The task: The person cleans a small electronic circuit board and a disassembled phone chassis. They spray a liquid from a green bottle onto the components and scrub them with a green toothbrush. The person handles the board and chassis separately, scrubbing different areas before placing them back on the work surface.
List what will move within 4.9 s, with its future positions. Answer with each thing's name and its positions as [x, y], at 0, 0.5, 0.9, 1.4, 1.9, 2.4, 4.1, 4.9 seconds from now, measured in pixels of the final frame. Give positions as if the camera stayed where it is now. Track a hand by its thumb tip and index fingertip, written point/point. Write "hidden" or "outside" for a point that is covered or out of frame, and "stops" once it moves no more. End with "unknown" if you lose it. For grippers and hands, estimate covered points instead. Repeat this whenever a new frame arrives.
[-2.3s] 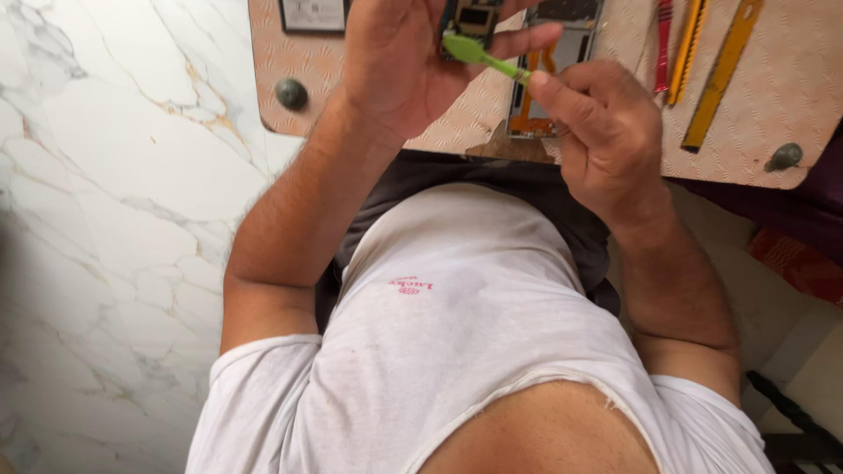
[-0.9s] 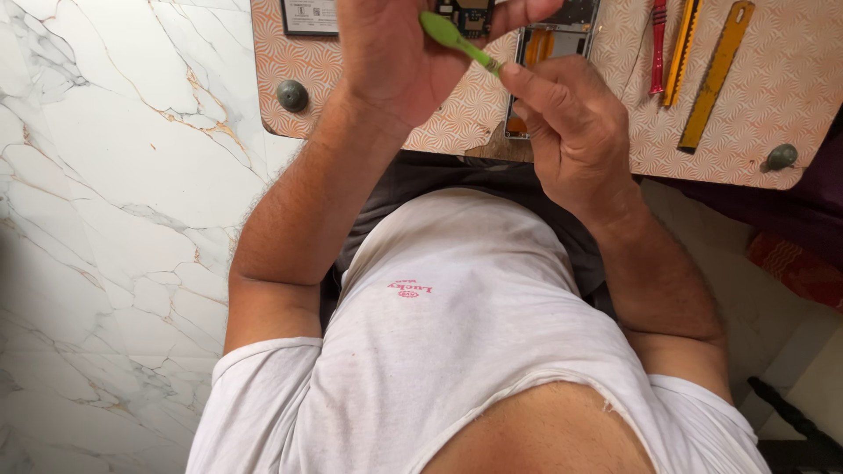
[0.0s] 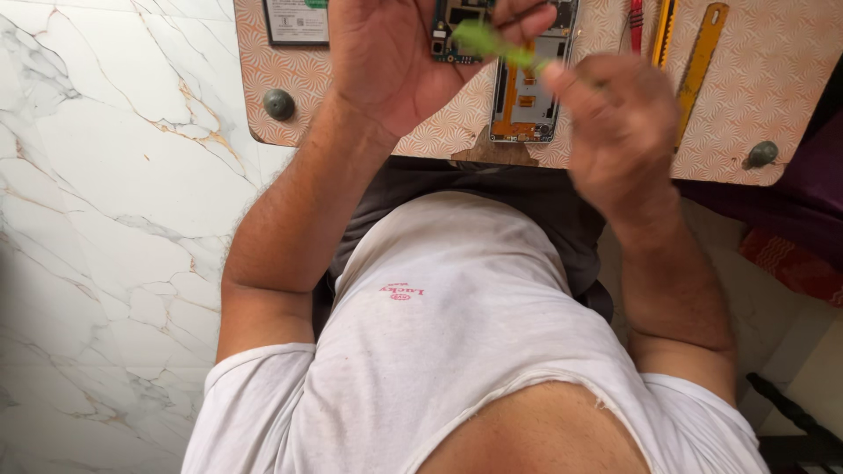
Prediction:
small circuit board: [461, 21] [468, 31] [477, 42] [474, 37] [466, 28] [463, 31] [453, 38] [465, 18]
green toothbrush: [540, 65] [554, 47] [548, 51] [536, 27] [503, 70] [533, 49] [507, 94] [556, 52]
left hand: outside outside [471, 73]/[511, 16] [471, 64]/[518, 11] outside outside outside/[473, 6] [458, 50]/outside
right hand: [575, 83]/[553, 68] [595, 69]/[579, 46] [576, 69]/[566, 47] [551, 63]/[538, 41] [540, 80]/[520, 59] [554, 78]/[534, 56] [546, 100]/[524, 84] [594, 72]/[572, 52]

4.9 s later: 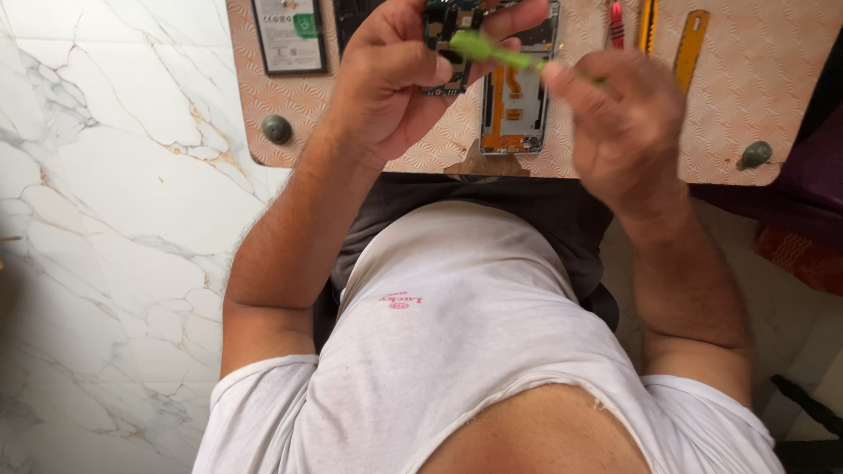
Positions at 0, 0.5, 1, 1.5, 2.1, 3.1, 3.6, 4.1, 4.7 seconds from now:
small circuit board: [448, 39] [452, 46] [453, 49] [469, 51] [471, 53] [453, 44] [456, 65] [467, 62] [468, 59]
green toothbrush: [540, 66] [564, 44] [555, 63] [533, 47] [535, 61] [508, 75] [531, 62] [507, 97] [507, 92]
left hand: [443, 69]/[483, 3] [448, 79]/outside [449, 80]/[472, 11] [458, 88]/[503, 6] [460, 80]/[503, 7] outside/[490, 13] outside/[503, 20] outside/[510, 24] outside/[511, 23]
right hand: [579, 82]/[554, 66] [579, 73]/[561, 62] [578, 80]/[564, 66] [562, 65]/[546, 49] [561, 74]/[547, 58] [548, 87]/[521, 71] [561, 92]/[526, 78] [560, 101]/[530, 89] [550, 101]/[522, 86]

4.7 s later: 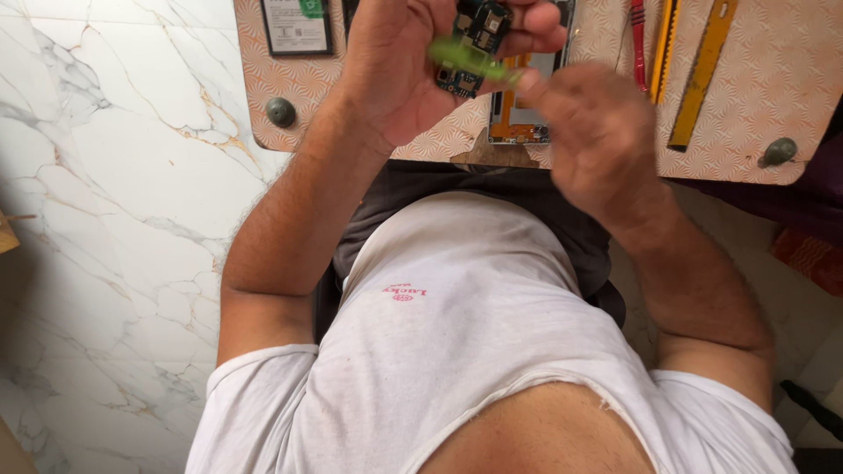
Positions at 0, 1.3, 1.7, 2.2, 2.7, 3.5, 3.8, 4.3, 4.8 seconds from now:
small circuit board: [474, 43] [469, 42] [456, 35] [458, 34] [454, 30] [455, 24] [461, 31] [461, 21] [467, 37]
green toothbrush: [515, 79] [503, 81] [526, 80] [511, 93] [519, 96] [549, 45] [549, 49] [533, 72] [525, 71]
left hand: outside/[519, 5] outside/[510, 5] outside outside outside outside [435, 24]/outside [452, 54]/outside [460, 58]/outside
right hand: [560, 89]/[530, 73] [530, 97]/[510, 79] [540, 104]/[522, 88] [540, 105]/[518, 89] [563, 95]/[536, 84] [552, 75]/[540, 52] [566, 73]/[553, 52] [570, 81]/[551, 63] [561, 78]/[545, 56]

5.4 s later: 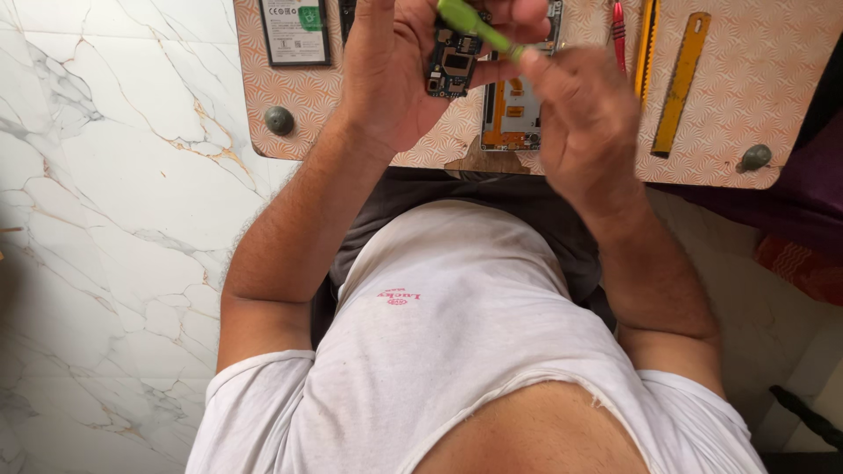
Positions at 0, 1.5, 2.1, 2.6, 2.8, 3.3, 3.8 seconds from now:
green toothbrush: [516, 54] [549, 60] [541, 72] [548, 50] [537, 54] [505, 75] [504, 92]
left hand: outside/[498, 11] outside/[502, 6] outside outside/[498, 23] outside/[500, 17] outside/[502, 21] outside/[509, 27]
right hand: [535, 85]/[518, 64] [564, 85]/[552, 69] [562, 91]/[548, 73] [558, 82]/[541, 66] [549, 84]/[539, 64] [533, 91]/[516, 73] [546, 101]/[516, 87]

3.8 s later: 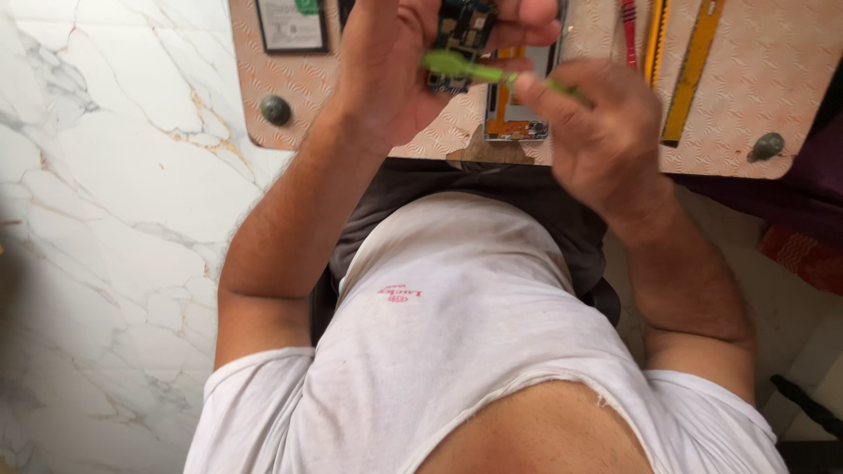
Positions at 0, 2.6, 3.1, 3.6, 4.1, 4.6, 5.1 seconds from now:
small circuit board: [461, 43] [443, 29] [460, 19] [467, 13] [462, 21] [463, 16] [505, 0]
green toothbrush: [511, 79] [517, 88] [558, 38] [525, 50] [638, 8] [504, 78] [620, 1]
left hand: outside/[517, 8] outside outside outside outside outside outside
right hand: [555, 89]/[523, 73] [533, 115]/[522, 95] [564, 65]/[556, 43] [562, 66]/[550, 40] [576, 63]/[615, 2] [454, 93]/[491, 38] [542, 31]/[532, 31]

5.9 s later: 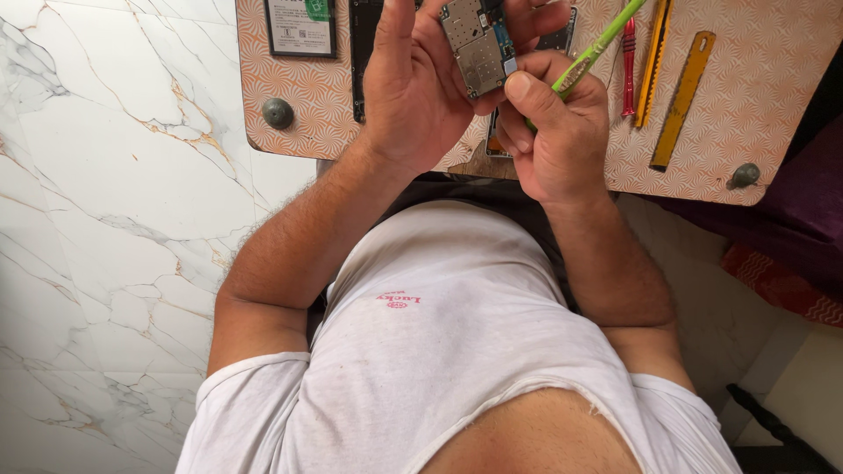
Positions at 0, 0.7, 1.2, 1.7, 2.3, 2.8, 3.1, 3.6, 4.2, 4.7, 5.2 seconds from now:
small circuit board: [478, 43] [479, 45] [495, 39] [492, 44] [449, 52] [432, 47] [401, 44] [397, 40] [381, 33] [423, 26] [423, 30]
green toothbrush: [606, 37] [607, 34] [616, 52] [617, 35] [530, 48] [541, 71] [514, 59] [477, 63] stops
green spray bottle: hidden hidden hidden hidden hidden hidden hidden outside [673, 26] [567, 114] [540, 121]
left hand: outside outside [402, 4]/outside [401, 6]/outside outside/[479, 7] outside outside/[416, 14] outside outside outside outside
right hand: [520, 79]/[510, 77] [520, 87]/[508, 86] [520, 79]/[522, 86] [530, 75]/[530, 88] [524, 113]/[525, 77] [547, 109]/[551, 75] [526, 99]/[533, 58] [566, 16]/outside [692, 41]/outside [504, 139]/[590, 18] [487, 136]/[547, 46]

